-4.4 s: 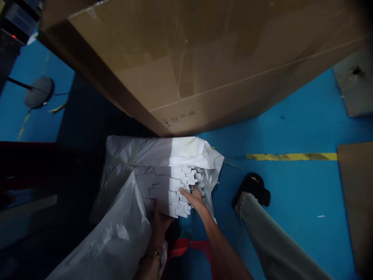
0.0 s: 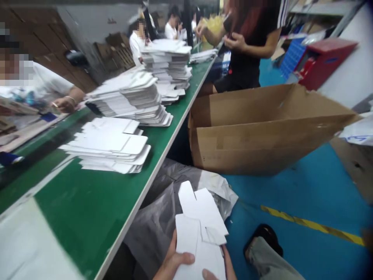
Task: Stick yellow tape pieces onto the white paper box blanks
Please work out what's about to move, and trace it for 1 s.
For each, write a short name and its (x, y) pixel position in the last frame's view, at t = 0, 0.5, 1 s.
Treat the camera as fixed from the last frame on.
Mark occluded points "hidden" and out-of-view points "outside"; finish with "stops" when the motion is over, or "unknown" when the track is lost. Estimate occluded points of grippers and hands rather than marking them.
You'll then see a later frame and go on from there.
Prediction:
stack of white paper box blanks: (199, 236) outside hidden

